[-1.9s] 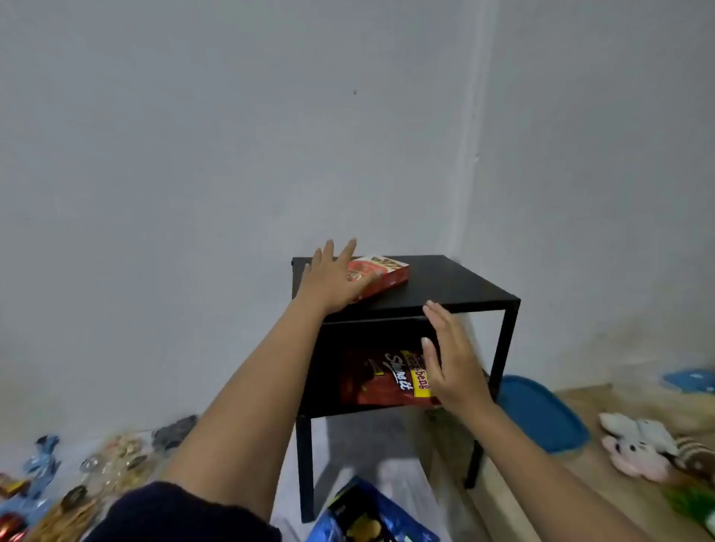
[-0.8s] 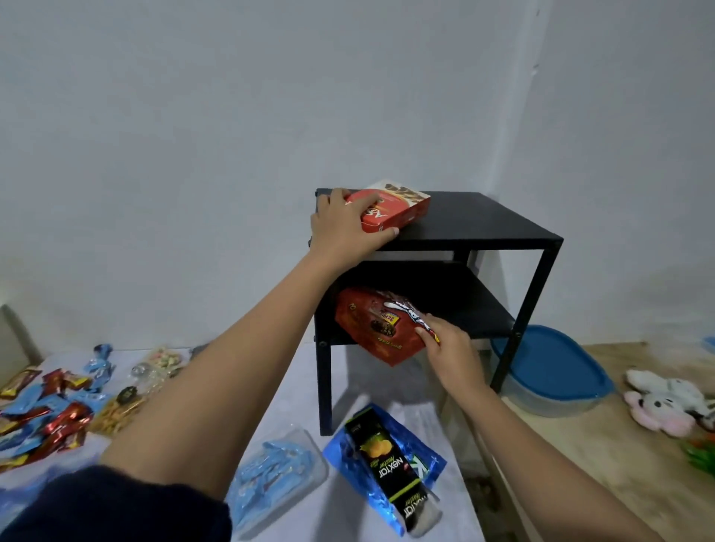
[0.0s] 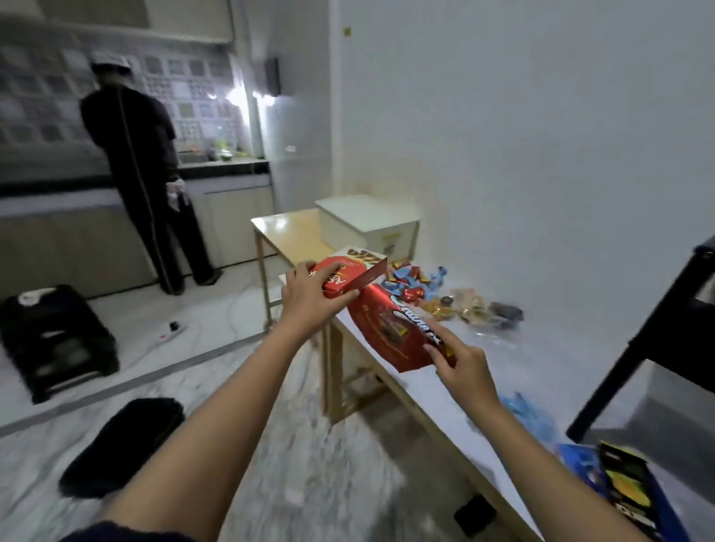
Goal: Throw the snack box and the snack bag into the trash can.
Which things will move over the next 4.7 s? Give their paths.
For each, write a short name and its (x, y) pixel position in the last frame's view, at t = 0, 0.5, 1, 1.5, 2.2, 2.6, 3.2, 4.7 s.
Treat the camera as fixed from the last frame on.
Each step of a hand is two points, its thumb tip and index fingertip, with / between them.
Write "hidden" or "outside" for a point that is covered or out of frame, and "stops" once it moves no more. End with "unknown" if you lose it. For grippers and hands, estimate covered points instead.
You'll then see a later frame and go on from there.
red and white snack box: (350, 272) (88, 317) (46, 375) (111, 432) (109, 380) hidden hidden hidden
dark red snack bag: (397, 325) (173, 309) (120, 338) (131, 414) (119, 380) hidden hidden hidden
blue Kalpa snack bag: (590, 472) (590, 472) (590, 472) (590, 472) (590, 472) (590, 472) (590, 472) (658, 500)
left hand: (364, 290)/(345, 261) (111, 326)/(83, 316) (64, 371)/(39, 379) (115, 422)/(100, 438) (98, 357)/(94, 365) (132, 270)/(128, 270) (369, 277)/(374, 273) (607, 523)/(650, 508)
right hand: (430, 352)/(430, 321) (207, 316)/(202, 297) (140, 334)/(138, 329) (140, 408)/(146, 410) (128, 341)/(131, 343) (165, 257)/(167, 258) (392, 294)/(395, 293) (663, 536)/(677, 529)

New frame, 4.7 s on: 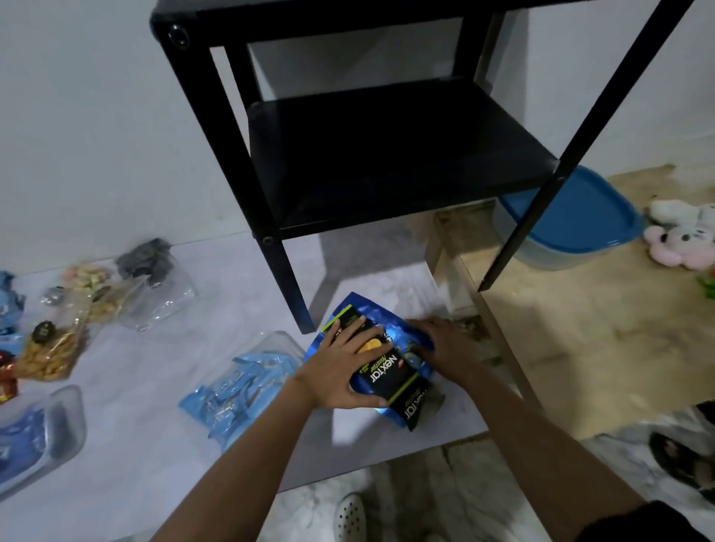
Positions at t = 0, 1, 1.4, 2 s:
black Nextar snack box: (378, 362) (390, 380) (352, 437) hidden
blue Kalpa snack bag: (393, 341) (420, 353) (442, 384) outside
left hand: (387, 399)/(391, 340) (404, 402)/(389, 339) (376, 402)/(322, 332) outside
right hand: (409, 347)/(406, 322) (470, 349)/(449, 324) (474, 323)/(441, 296) outside

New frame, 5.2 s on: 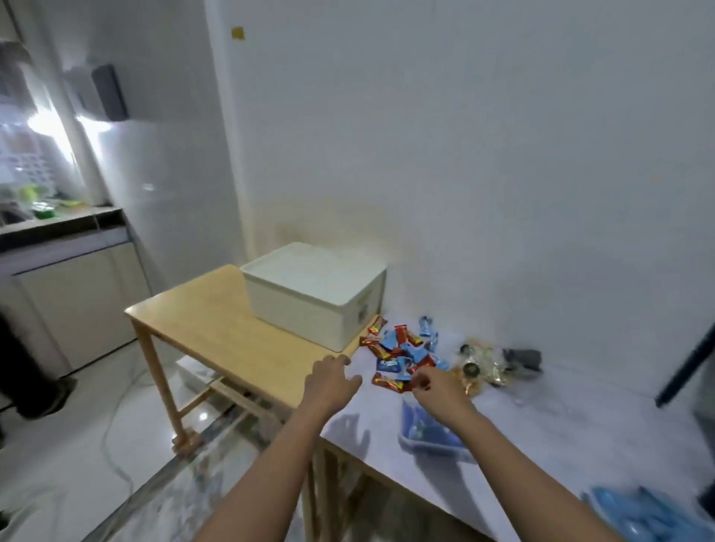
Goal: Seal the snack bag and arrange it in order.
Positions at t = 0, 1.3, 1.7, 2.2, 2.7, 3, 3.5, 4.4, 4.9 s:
clear bag of orange snacks: (469, 378) (464, 350) (483, 307) (518, 289) (518, 288) (512, 288) (509, 284) (516, 288) (519, 303)
left hand: (363, 373)/(350, 360) (470, 335)/(471, 335) (481, 295)/(484, 296) (515, 266)/(518, 270) (528, 267)/(531, 269) (524, 266)/(527, 270) (522, 262)/(522, 267) (528, 265)/(531, 269) (527, 284)/(531, 289)
right hand: (422, 390)/(412, 388) (493, 357)/(491, 361) (511, 314)/(510, 314) (552, 285)/(552, 287) (553, 284)/(551, 285) (542, 281)/(541, 283) (533, 273)/(532, 275) (534, 269)/(537, 276) (545, 295)/(539, 294)

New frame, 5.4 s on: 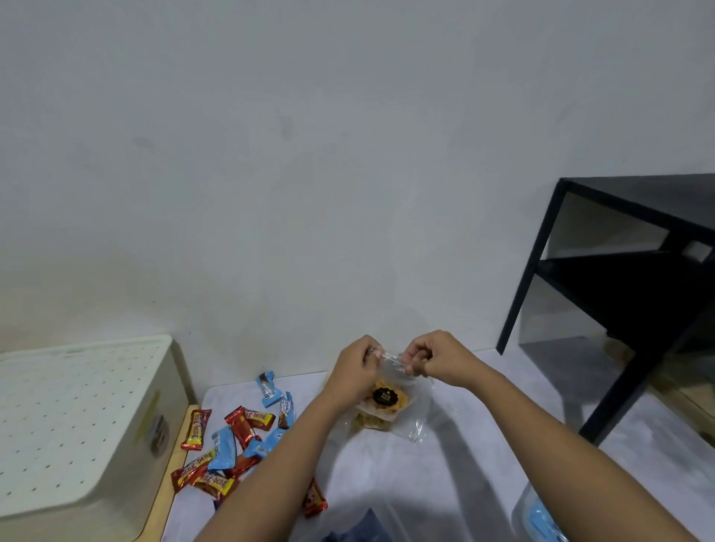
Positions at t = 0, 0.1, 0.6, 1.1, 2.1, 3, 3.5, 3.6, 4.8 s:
clear bag of orange snacks: (385, 394) (384, 411) (386, 446) (388, 439) (389, 444) (384, 441) (386, 438) (388, 434) (457, 358)
left hand: (375, 352)/(382, 358) (380, 373)/(385, 378) (373, 412)/(379, 416) (376, 407)/(372, 409) (384, 421)/(388, 426) (379, 419)/(383, 423) (386, 413)/(371, 398) (391, 419)/(358, 389) (447, 348)/(432, 325)
right hand: (428, 367)/(407, 368) (427, 386)/(406, 387) (412, 422)/(398, 423) (402, 414)/(397, 412) (390, 426)/(389, 420) (395, 414)/(393, 420) (403, 421)/(392, 419) (403, 413)/(392, 410) (466, 324)/(472, 318)

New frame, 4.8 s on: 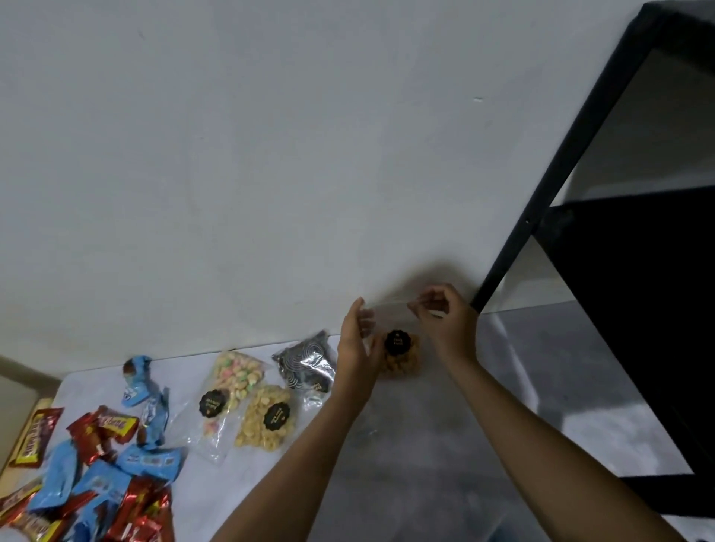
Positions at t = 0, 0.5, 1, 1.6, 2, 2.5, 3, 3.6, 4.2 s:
clear bag of pale yellow snacks: (269, 418) (269, 418) (294, 451) (261, 475) (255, 504) (251, 510) (254, 509) (250, 517) (245, 524)
left hand: (379, 335)/(361, 299) (342, 364)/(346, 358) (320, 417)/(325, 416) (212, 432)/(224, 429) (211, 465)/(219, 463) (213, 462)/(214, 471) (229, 465)/(232, 466) (229, 468)/(236, 462) (216, 467)/(218, 471)
right hand: (410, 303)/(421, 295) (409, 346)/(415, 337) (269, 499)/(286, 509) (288, 456)/(289, 461) (298, 469)/(289, 486) (285, 478)/(282, 490) (279, 476)/(270, 483) (247, 482)/(252, 488) (229, 487)/(227, 495)

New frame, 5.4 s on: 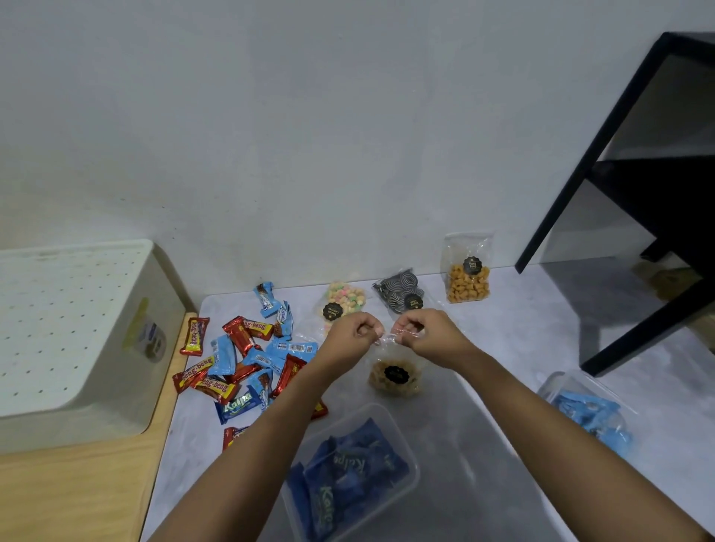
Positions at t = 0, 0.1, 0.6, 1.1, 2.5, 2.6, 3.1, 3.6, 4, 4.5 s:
left hand: (381, 328)/(383, 331) (382, 326)/(383, 330) (384, 324)/(388, 326) (391, 327)/(393, 329) (406, 333)/(407, 334) (404, 334)/(406, 337) (399, 337)/(395, 334) (405, 331)/(398, 315) (406, 324)/(403, 343) (406, 332)/(410, 337)
right hand: (395, 338)/(393, 338) (412, 336)/(402, 337) (416, 337)/(418, 333) (439, 337)/(432, 344) (414, 333)/(419, 344) (412, 329)/(415, 341) (434, 349)/(424, 345) (435, 349)/(428, 346) (443, 345)/(431, 343) (418, 341)/(424, 354)

